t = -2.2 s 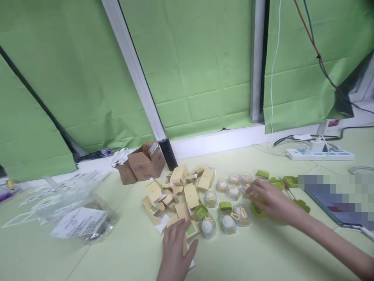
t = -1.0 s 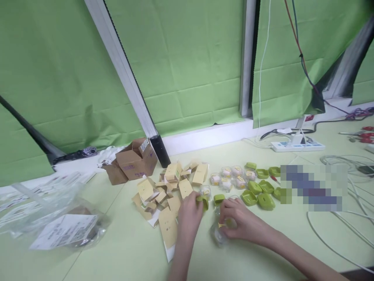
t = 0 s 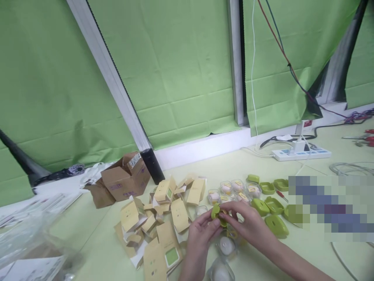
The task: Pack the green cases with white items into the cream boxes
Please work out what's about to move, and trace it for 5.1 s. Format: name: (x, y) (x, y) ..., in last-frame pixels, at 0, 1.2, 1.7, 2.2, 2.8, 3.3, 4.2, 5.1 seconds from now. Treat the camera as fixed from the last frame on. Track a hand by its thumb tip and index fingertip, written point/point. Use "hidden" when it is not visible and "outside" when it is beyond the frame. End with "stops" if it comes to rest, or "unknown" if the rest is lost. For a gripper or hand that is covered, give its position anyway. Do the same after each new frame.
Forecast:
green case: (217, 214) (217, 224) (220, 224) (195, 206) (215, 216) (213, 215) (224, 234) (222, 230)
white rounded item: (221, 273) (221, 273) (221, 273) (227, 278) (274, 249) (238, 201) (228, 231) (228, 228)
clear plastic cover: (221, 273) (221, 273) (221, 273) outside (271, 259) (262, 255) stops
left hand: (220, 220)/(217, 209) (218, 224)/(218, 226) (216, 228)/(215, 211) (191, 208)/(194, 205) (211, 218)/(212, 207) (207, 213)/(212, 207) (221, 221)/(231, 218) (219, 221)/(230, 214)
right hand: (223, 215)/(220, 214) (228, 239)/(217, 207) (225, 236)/(223, 212) outside/(218, 261) (266, 259)/(265, 245) (242, 203)/(234, 192) (230, 238)/(219, 231) (226, 240)/(222, 231)

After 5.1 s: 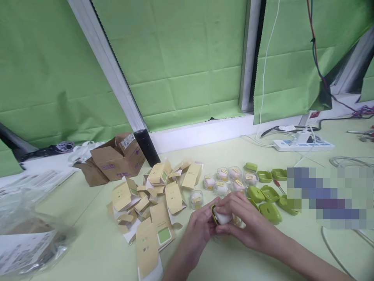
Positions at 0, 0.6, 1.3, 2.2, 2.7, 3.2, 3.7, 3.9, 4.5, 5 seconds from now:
green case: (215, 215) (232, 211) (259, 233) (269, 259) (266, 262) (278, 264) hidden hidden hidden hidden
white rounded item: (223, 216) (235, 216) hidden hidden hidden hidden hidden hidden hidden hidden
clear plastic cover: (258, 245) (258, 245) hidden hidden hidden (266, 269) hidden hidden hidden hidden
cream box with green label: (174, 198) (174, 198) (174, 198) (174, 198) (174, 198) (174, 199) (234, 206) (244, 213) (237, 212) (230, 211)
left hand: (214, 208)/(225, 201) (226, 226)/(224, 203) (257, 267)/(243, 229) outside/(254, 241) (207, 242)/(194, 225) (176, 202)/(160, 185) (234, 230)/(219, 181) (237, 239)/(229, 191) (227, 229)/(231, 194) (222, 221)/(227, 195)
right hand: (219, 227)/(216, 218) (231, 234)/(225, 203) (255, 242)/(248, 222) (261, 270)/(261, 253) (259, 265)/(256, 252) (267, 269)/(259, 245) (241, 174)/(236, 166) (244, 178)/(236, 173) (240, 182)/(234, 189) (239, 187)/(227, 194)

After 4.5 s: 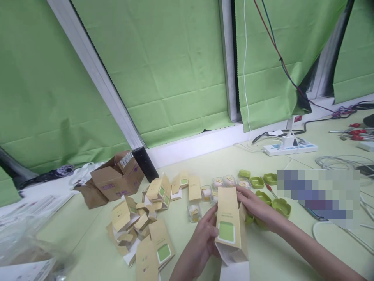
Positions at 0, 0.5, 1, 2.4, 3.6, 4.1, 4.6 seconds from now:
cream box with green label: (230, 221) (223, 221) (207, 208) (221, 216) (220, 172) (223, 168) (226, 164)
left hand: (220, 238)/(223, 204) (215, 230)/(220, 205) (202, 211)/(204, 194) (223, 240)/(214, 206) (203, 235)/(192, 207) (205, 258)/(200, 241) (205, 222)/(208, 222)
right hand: (231, 192)/(226, 199) (229, 196)/(220, 204) (226, 238)/(219, 230) (229, 204)/(221, 193) (220, 176)/(217, 161) (217, 171)/(216, 168) (216, 227)/(218, 227)

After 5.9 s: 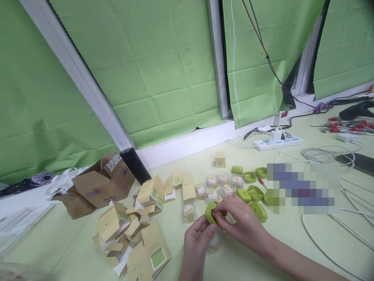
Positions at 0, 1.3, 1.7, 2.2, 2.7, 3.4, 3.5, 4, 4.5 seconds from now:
green case: (212, 213) (215, 240) (187, 211) (187, 210) (188, 212) (207, 221) (207, 232) stops
white rounded item: (212, 242) (212, 242) (212, 242) (226, 206) (219, 240) (218, 213) (214, 220) (218, 230) (216, 228)
clear plastic cover: (214, 243) (214, 243) (214, 243) (225, 206) (209, 260) (204, 267) stops
left hand: (217, 225)/(216, 211) (210, 235)/(200, 234) (181, 213)/(184, 206) (180, 212)/(184, 204) (178, 210)/(186, 204) (201, 216)/(211, 210) (204, 218)/(215, 217) (207, 223)/(219, 225) (206, 226)/(213, 223)
right hand: (217, 213)/(215, 217) (219, 249)/(209, 231) (213, 264)/(196, 223) (222, 196)/(216, 203) (216, 261)/(211, 241) (217, 225)/(210, 202) (216, 232)/(205, 215) (213, 241)/(202, 225) (213, 240)/(198, 225)

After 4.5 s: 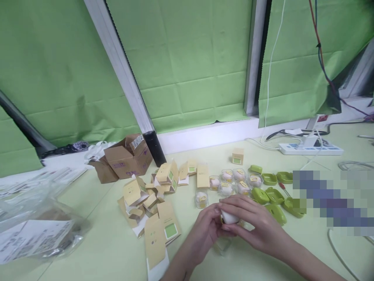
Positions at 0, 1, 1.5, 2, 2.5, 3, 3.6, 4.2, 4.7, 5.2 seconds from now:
green case: (223, 219) (218, 210) (223, 215) (223, 214) (222, 211) (238, 211) (224, 238) (219, 239) (228, 219) hidden
white rounded item: (230, 217) (218, 216) (224, 219) (224, 219) (222, 214) (238, 211) hidden hidden hidden hidden
cream box with green label: (161, 230) (161, 230) (161, 230) (161, 230) (161, 230) (162, 230) (162, 230) (166, 222) (200, 194) (231, 221)
left hand: (223, 212)/(230, 211) (233, 222)/(225, 202) (240, 232)/(231, 209) (238, 225)/(232, 209) (232, 218)/(226, 202) (200, 205)/(195, 192) (160, 238)/(143, 233) (168, 229)/(150, 214) (208, 204)/(201, 185) (235, 237)/(225, 204)
right hand: (229, 226)/(217, 208) (234, 223)/(228, 218) (240, 227)/(235, 227) (240, 225)/(237, 228) (237, 225)/(232, 216) (237, 223)/(228, 201) (225, 244)/(218, 234) (222, 251)/(210, 235) (225, 226)/(219, 210) (236, 190)/(231, 189)

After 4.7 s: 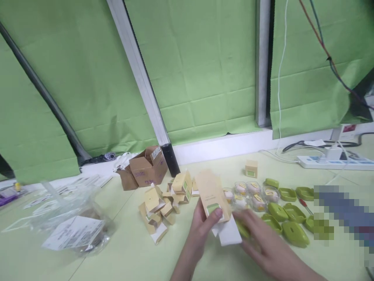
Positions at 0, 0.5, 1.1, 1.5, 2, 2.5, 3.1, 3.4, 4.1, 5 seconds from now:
cream box with green label: (214, 200) (245, 228) (234, 220) (221, 213) (221, 213) (226, 215) (236, 220) (235, 221) (264, 158) (270, 175)
left hand: (222, 210)/(215, 193) (249, 246)/(239, 214) (234, 218)/(238, 209) (219, 207)/(220, 199) (219, 208)/(223, 203) (228, 213)/(227, 203) (242, 237)/(227, 211) (243, 239)/(230, 210) (215, 206)/(214, 201) (236, 216)/(233, 207)
right hand: (240, 235)/(232, 219) (248, 200)/(245, 199) (247, 218)/(239, 206) (245, 259)/(233, 252) (239, 249)/(228, 242) (242, 237)/(238, 225) (245, 225)/(238, 213) (245, 225)/(239, 213) (261, 158)/(266, 152) (249, 214)/(253, 219)

